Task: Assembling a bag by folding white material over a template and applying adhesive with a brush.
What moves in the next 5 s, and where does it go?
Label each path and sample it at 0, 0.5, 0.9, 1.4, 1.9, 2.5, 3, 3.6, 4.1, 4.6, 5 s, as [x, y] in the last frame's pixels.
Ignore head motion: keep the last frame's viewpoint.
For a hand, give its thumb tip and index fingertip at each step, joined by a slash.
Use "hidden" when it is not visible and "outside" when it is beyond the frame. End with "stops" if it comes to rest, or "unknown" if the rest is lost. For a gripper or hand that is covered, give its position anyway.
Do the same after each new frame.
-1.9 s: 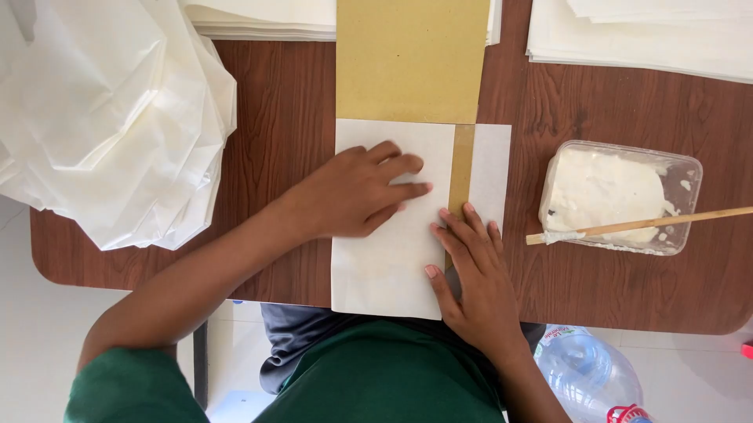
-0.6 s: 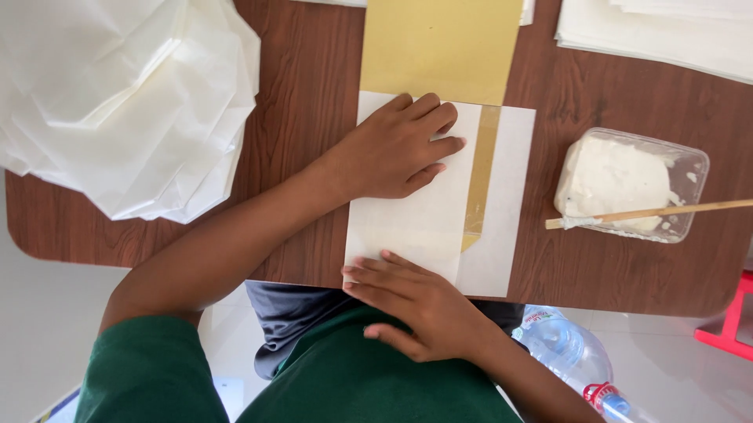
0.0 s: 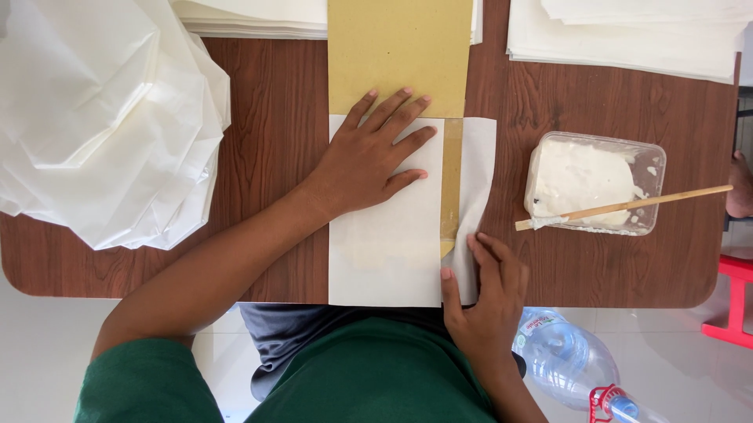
white paper sheet: [406, 214] [383, 216] [371, 218] [378, 214] [379, 215] [380, 213] [381, 214] [375, 212] [377, 205] [383, 203] [385, 198]
yellow cardboard template: [398, 80] [385, 78] [372, 81] [369, 81] [370, 82] [371, 80] [371, 80] [371, 80] [371, 80] [371, 80] [375, 74]
left hand: [427, 171]/[428, 132] [409, 172]/[409, 133] [387, 195]/[398, 136] [400, 182]/[406, 119] [401, 183]/[407, 119] [404, 184]/[407, 118] [405, 185]/[399, 126] [397, 204]/[403, 155] [404, 208]/[414, 143] [408, 203]/[419, 142] [420, 234]/[426, 152]
right hand: [448, 268]/[471, 239] [446, 253]/[484, 204] [431, 229]/[435, 236] [449, 208]/[454, 231] [454, 215]/[464, 240] [456, 204]/[454, 224] [454, 209]/[457, 229] [435, 209]/[443, 229] [429, 205]/[436, 228] [447, 196]/[452, 222] [463, 184]/[465, 215]

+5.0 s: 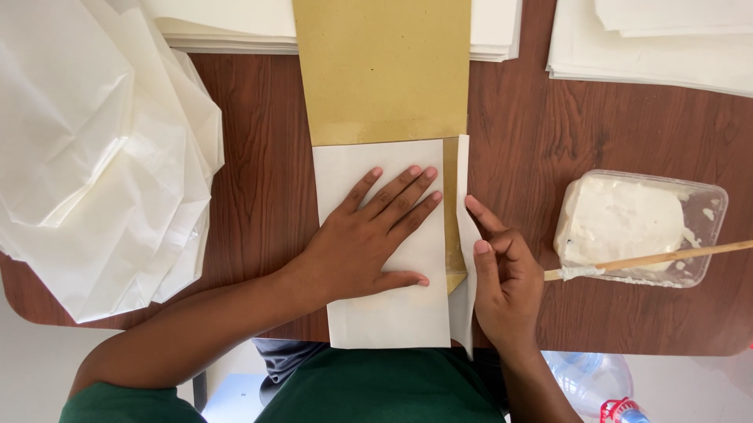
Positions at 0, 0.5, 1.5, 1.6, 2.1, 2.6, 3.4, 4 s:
left hand: [432, 283]/[442, 194] [428, 241]/[440, 176] [395, 258]/[427, 260] [396, 257]/[421, 261] [406, 260]/[423, 262] [407, 252]/[428, 248] [423, 265]/[436, 263] [401, 264]/[429, 195]
right hand: [484, 237]/[484, 272] [474, 249]/[471, 268] [455, 218]/[460, 219] [457, 216]/[461, 219] [457, 216]/[464, 221] [457, 216]/[463, 220] [456, 218]/[455, 226] [460, 220]/[460, 230]

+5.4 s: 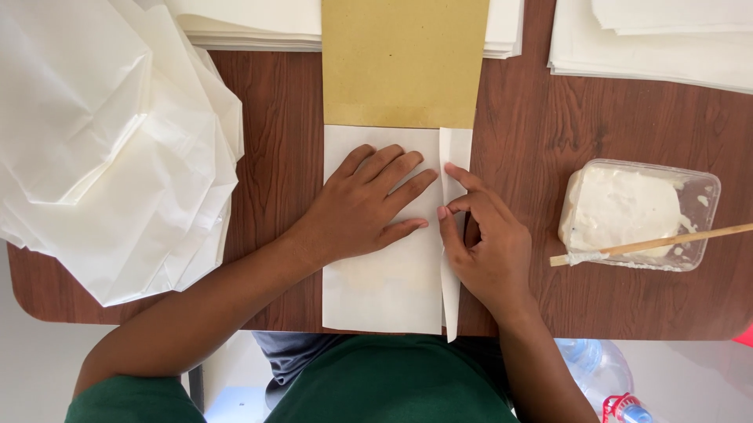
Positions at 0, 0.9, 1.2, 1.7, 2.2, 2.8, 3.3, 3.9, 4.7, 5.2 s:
white paper sheet: [394, 229] [396, 233] [398, 230] [396, 227] [394, 228] [383, 246] stops
left hand: [425, 221]/[433, 174] [427, 222]/[431, 170] [439, 261]/[428, 162] [437, 281]/[429, 164] [435, 283]/[430, 162] [432, 270]/[426, 187] [387, 199]/[424, 182] [391, 194]/[419, 182] [376, 185]/[410, 177] [376, 180]/[411, 179]
right hand: [449, 203]/[454, 218] [446, 211]/[447, 217] [437, 340]/[460, 286] [452, 307]/[448, 309] [447, 316]/[442, 313] [451, 347]/[437, 323] [419, 234]/[436, 177] [407, 389]/[390, 337] [395, 265]/[416, 194] [414, 387]/[407, 334]

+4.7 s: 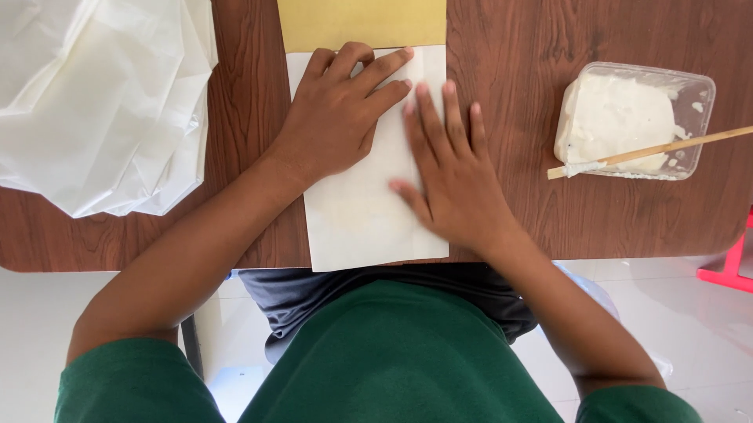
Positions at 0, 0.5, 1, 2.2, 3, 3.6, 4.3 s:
left hand: [363, 100]/[399, 86] [363, 95]/[400, 90] [360, 100]/[400, 90] [366, 99]/[401, 91] [369, 95]/[401, 94] [407, 218]/[422, 96] [413, 167]/[408, 124]
right hand: [388, 182]/[406, 104] [415, 307]/[405, 253] [404, 127]/[425, 59] [411, 261]/[416, 199] [433, 295]/[418, 250] [446, 150]/[461, 92] [458, 136]/[458, 97]

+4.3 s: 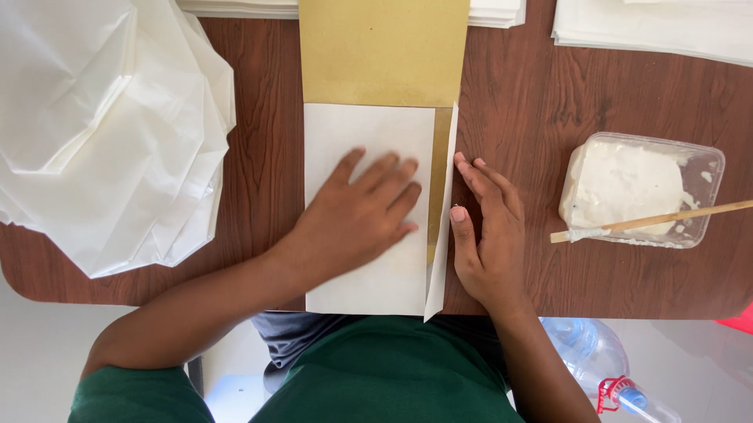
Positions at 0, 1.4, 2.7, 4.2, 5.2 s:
white paper sheet: [378, 209] [378, 213] [384, 221] [396, 218] [421, 213]
wooden glue brush: hidden hidden hidden [697, 228] outside
left hand: [416, 224]/[412, 184] [412, 230]/[425, 179] [417, 178]/[405, 163] [414, 198]/[420, 166] [447, 203]/[472, 169]
right hand: [459, 206]/[462, 165] [443, 213]/[438, 183] [422, 319]/[430, 303] [707, 198]/[685, 236] outside

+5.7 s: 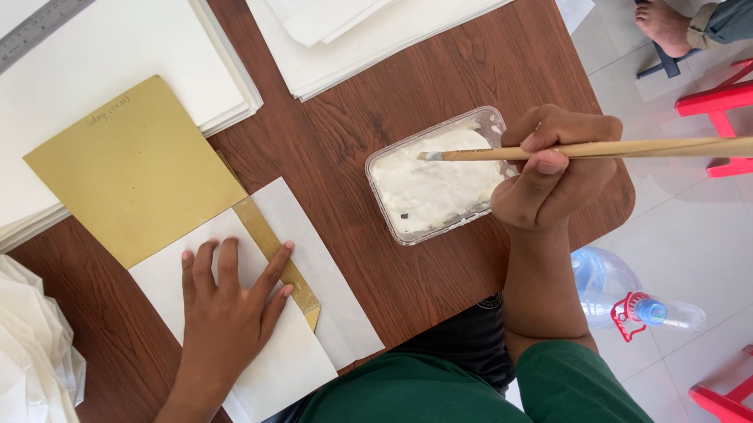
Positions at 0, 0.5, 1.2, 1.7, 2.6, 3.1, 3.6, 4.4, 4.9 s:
wooden glue brush: [588, 150] [585, 131] [587, 111] [558, 128] [521, 142] [534, 159] [454, 147] [333, 293] [331, 300]
left hand: [288, 284]/[286, 242] [288, 286]/[288, 243] [363, 312]/[293, 239] [370, 311]/[291, 236] [374, 311]/[292, 238] [372, 311]/[290, 238] [278, 304]/[241, 273] [290, 322]/[220, 228] [289, 324]/[217, 226]
right hand: [555, 152]/[533, 143] [540, 143]/[510, 132] [534, 137]/[504, 128] [551, 134]/[521, 119] [534, 135]/[515, 127] [593, 142]/[561, 143] [499, 108]/[485, 102] [305, 311]/[337, 275] [284, 317]/[314, 286]

